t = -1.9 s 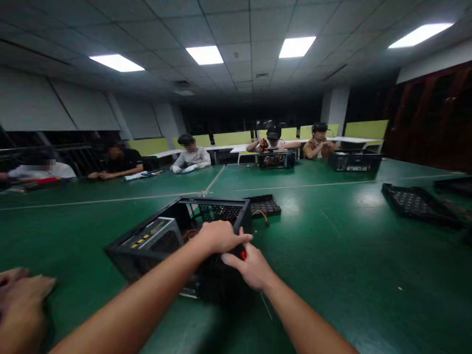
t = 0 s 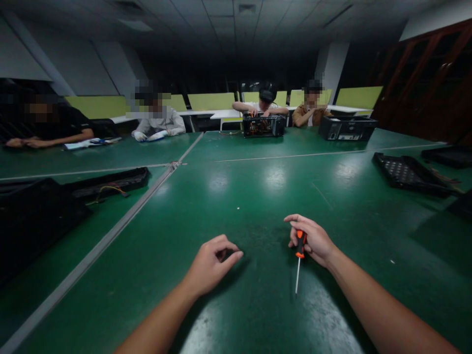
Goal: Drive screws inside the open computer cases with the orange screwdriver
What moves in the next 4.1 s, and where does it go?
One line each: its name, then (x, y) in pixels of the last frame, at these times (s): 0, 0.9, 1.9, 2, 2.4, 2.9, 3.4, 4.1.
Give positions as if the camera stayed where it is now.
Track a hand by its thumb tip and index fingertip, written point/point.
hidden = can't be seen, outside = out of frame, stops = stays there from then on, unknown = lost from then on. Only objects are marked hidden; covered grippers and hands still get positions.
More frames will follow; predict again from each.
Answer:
orange and black screwdriver: (300, 252) (273, 249) (266, 255) (266, 255) (266, 256) (266, 257) (265, 257) (262, 259)
left hand: (242, 253)/(240, 256) (243, 259)/(245, 255) (239, 251)/(231, 267) (241, 254)/(234, 266) (240, 253)/(230, 270) (243, 257)/(234, 271) (244, 261)/(240, 269) (243, 258)/(236, 275)
right hand: (292, 223)/(286, 221) (283, 259)/(284, 245) (278, 266)/(270, 253) stops

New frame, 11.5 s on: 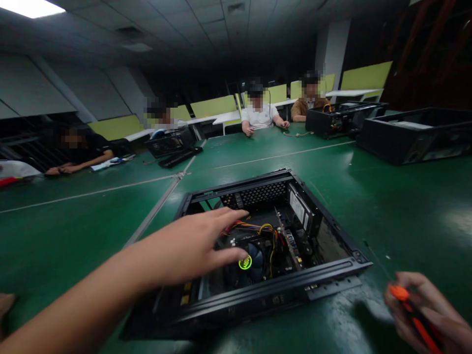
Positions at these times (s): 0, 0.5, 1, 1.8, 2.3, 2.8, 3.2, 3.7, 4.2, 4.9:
orange and black screwdriver: hidden (245, 205) (243, 216) (244, 220) (244, 244) (246, 249) (225, 255) (196, 262) (192, 265) (209, 232)
open black computer case: (252, 254) (244, 259) stops
left hand: (236, 258)/(239, 219) (164, 247)/(182, 255) (167, 249)/(184, 255) (166, 247)/(181, 254) (164, 247)/(181, 255) (165, 250)/(181, 254) stops

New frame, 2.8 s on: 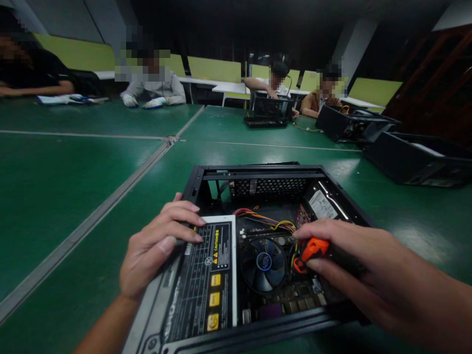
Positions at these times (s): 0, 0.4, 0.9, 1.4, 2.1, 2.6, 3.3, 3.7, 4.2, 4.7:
orange and black screwdriver: (305, 257) (285, 262) (251, 272) (245, 275) (246, 223) (244, 221) (423, 291) outside (288, 348) (167, 255)
open black computer case: (265, 261) (265, 261) (265, 261) (265, 261) (265, 261) (265, 261) (277, 258) (258, 277) (143, 300) outside
left hand: (177, 238)/(198, 245) (177, 237)/(199, 246) (178, 242)/(199, 250) (178, 242)/(198, 248) (178, 243)/(198, 249) (178, 242)/(198, 247) (313, 284)/(278, 269) (246, 284)/(237, 278) (168, 266)/(158, 270) (144, 195)/(122, 193)

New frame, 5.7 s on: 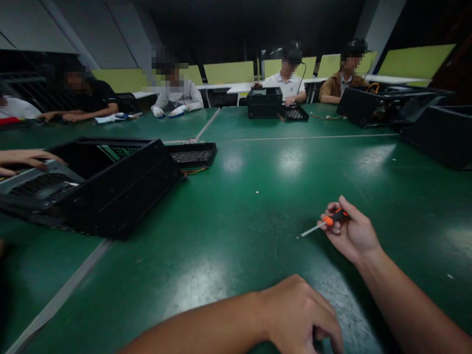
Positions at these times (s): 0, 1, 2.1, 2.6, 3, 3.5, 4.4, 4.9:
orange and black screwdriver: (327, 221) (303, 227) (309, 231) (307, 233) (310, 231) (321, 223) (308, 235) (280, 248)
left hand: outside (261, 253)/(261, 256) (239, 231)/(234, 234) (240, 234)/(234, 236) (239, 235)/(234, 235) (239, 234)/(235, 234) (231, 213)/(237, 213) (215, 200)/(228, 212)
right hand: (339, 198)/(334, 210) (314, 218)/(300, 220) (293, 232)/(291, 235) (292, 236)/(288, 241) (295, 233)/(292, 239) (305, 224)/(303, 227) (298, 237)/(290, 240) (267, 250)/(260, 252)

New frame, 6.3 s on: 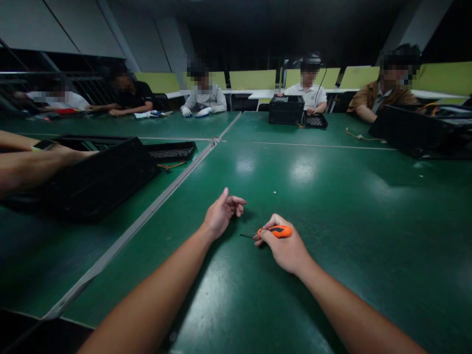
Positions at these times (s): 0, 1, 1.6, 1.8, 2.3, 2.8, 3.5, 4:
orange and black screwdriver: (271, 233) (332, 223) (316, 215) (308, 218) (297, 231) (304, 201) (289, 279) (303, 215)
left hand: (228, 187)/(245, 204) (311, 245)/(301, 253) (281, 210)/(284, 226) (278, 216)/(280, 229) (269, 213)/(272, 235) (285, 231)/(291, 240) (300, 242)/(300, 250) (298, 244)/(289, 256)
right hand: (259, 232)/(265, 232) (331, 207)/(328, 224) (337, 203)/(325, 211) (316, 212)/(310, 215) (297, 243)/(290, 232) (314, 218)/(335, 186) (289, 253)/(283, 230) (293, 234)/(292, 241)

